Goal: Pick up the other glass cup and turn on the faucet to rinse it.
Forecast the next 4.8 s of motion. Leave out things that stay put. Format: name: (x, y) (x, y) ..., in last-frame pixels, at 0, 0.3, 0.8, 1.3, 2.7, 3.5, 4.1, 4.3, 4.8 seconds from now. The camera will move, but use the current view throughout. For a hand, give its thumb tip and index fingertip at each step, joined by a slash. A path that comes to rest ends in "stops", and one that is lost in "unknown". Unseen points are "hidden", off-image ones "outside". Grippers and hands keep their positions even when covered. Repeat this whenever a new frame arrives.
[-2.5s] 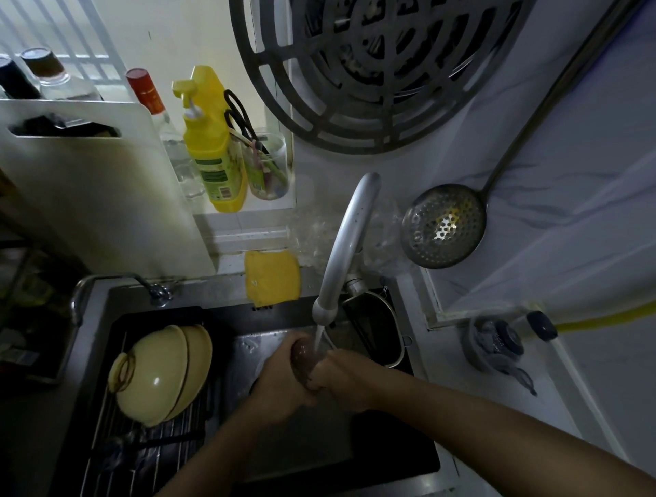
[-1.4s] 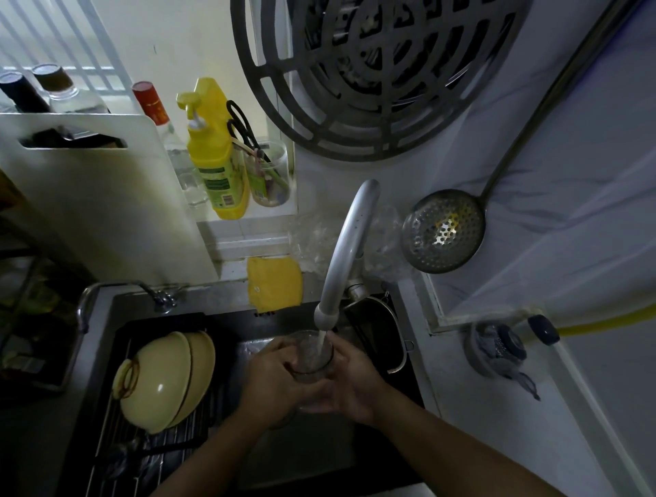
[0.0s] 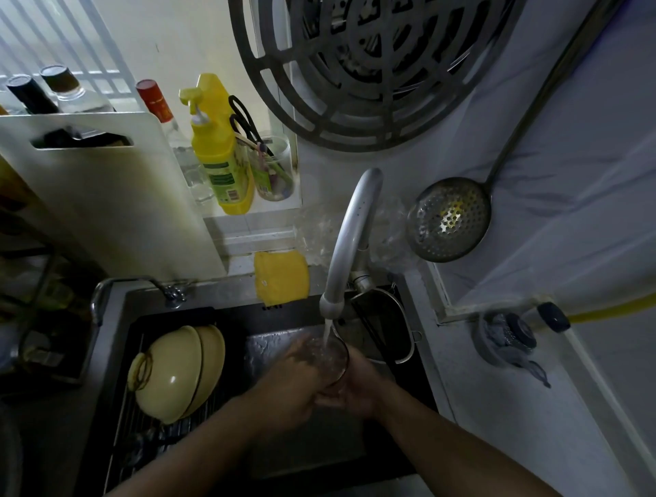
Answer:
clear glass cup: (327, 361) (319, 365) (310, 355) (313, 372) hidden (304, 352) (312, 366) (314, 367) (297, 374)
left hand: (319, 390)/(344, 377) (304, 380)/(324, 381) (313, 384)/(317, 376) (332, 400)/(335, 387) (341, 344)/(333, 373) (331, 348)/(322, 361) (339, 388)/(313, 350) (339, 389)/(313, 355) (317, 401)/(298, 365)
right hand: (324, 337)/(303, 355) (329, 355)/(301, 360) (300, 371)/(299, 360) (314, 405)/(294, 383) (334, 355)/(319, 362) (326, 360)/(301, 365) (325, 355)/(302, 361) (327, 356)/(312, 363) (369, 272)/(351, 280)

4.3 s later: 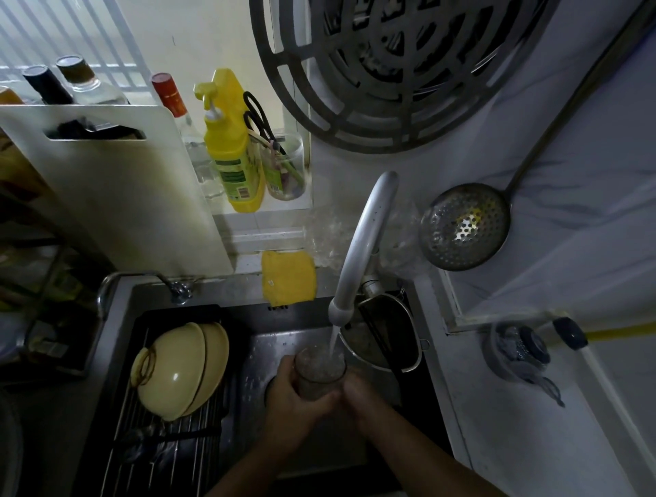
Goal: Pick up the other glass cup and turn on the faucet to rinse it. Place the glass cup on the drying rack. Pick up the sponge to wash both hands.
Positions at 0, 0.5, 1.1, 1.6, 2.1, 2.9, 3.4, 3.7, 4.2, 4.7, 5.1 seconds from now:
clear glass cup: (319, 372) (301, 378) (299, 386) (282, 419) (163, 465) (164, 447) (167, 454) (169, 458) (172, 465) stops
left hand: (344, 397)/(319, 360) (320, 408)/(302, 369) (309, 407)/(290, 363) (295, 434)/(277, 400) (167, 492)/(163, 438) outside/(169, 471) (174, 490)/(176, 437) (213, 471)/(202, 458) (193, 417)/(172, 419) (266, 410)/(263, 419) (289, 323)/(293, 293)
right hand: (332, 361)/(317, 368) (379, 278)/(360, 284) (345, 369)/(340, 352) (327, 407)/(324, 396) (330, 410)/(326, 414) (325, 413)/(325, 418) (332, 416)/(328, 417) (331, 418)/(329, 418) (437, 440)/(440, 423) (357, 419)/(362, 422) (332, 376)/(336, 378)

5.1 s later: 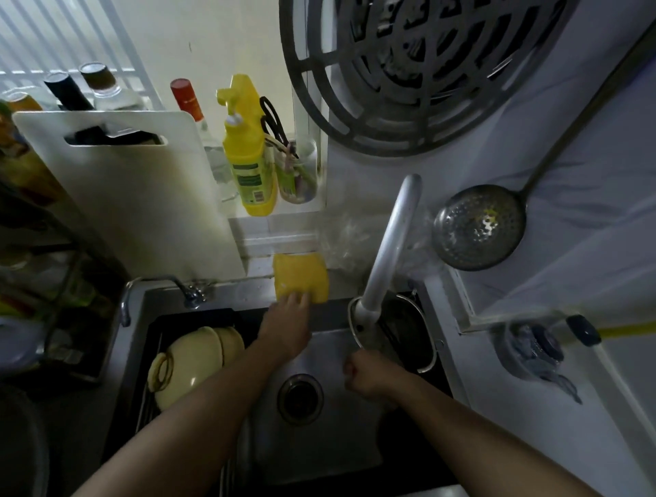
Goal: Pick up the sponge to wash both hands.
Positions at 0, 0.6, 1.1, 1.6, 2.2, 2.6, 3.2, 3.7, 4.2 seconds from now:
yellow sponge cloth: (300, 277) (300, 274) (325, 319) (323, 365) (311, 366) (323, 354) (327, 359) (308, 316) (293, 264)
left hand: (306, 325)/(308, 294) (308, 299)/(315, 278) (361, 340)/(355, 354) (283, 326)/(336, 340) (301, 340)/(326, 342) (313, 330)/(338, 324) (319, 334)/(340, 338) (308, 303)/(315, 290) (299, 293)/(303, 278)
right hand: (350, 377)/(354, 379) (344, 366)/(344, 365) (335, 317)/(327, 320) (345, 332)/(328, 346) (323, 335)/(300, 337) (338, 340)/(300, 336) (329, 341)/(300, 343) (316, 292)/(296, 307) (332, 311)/(328, 311)

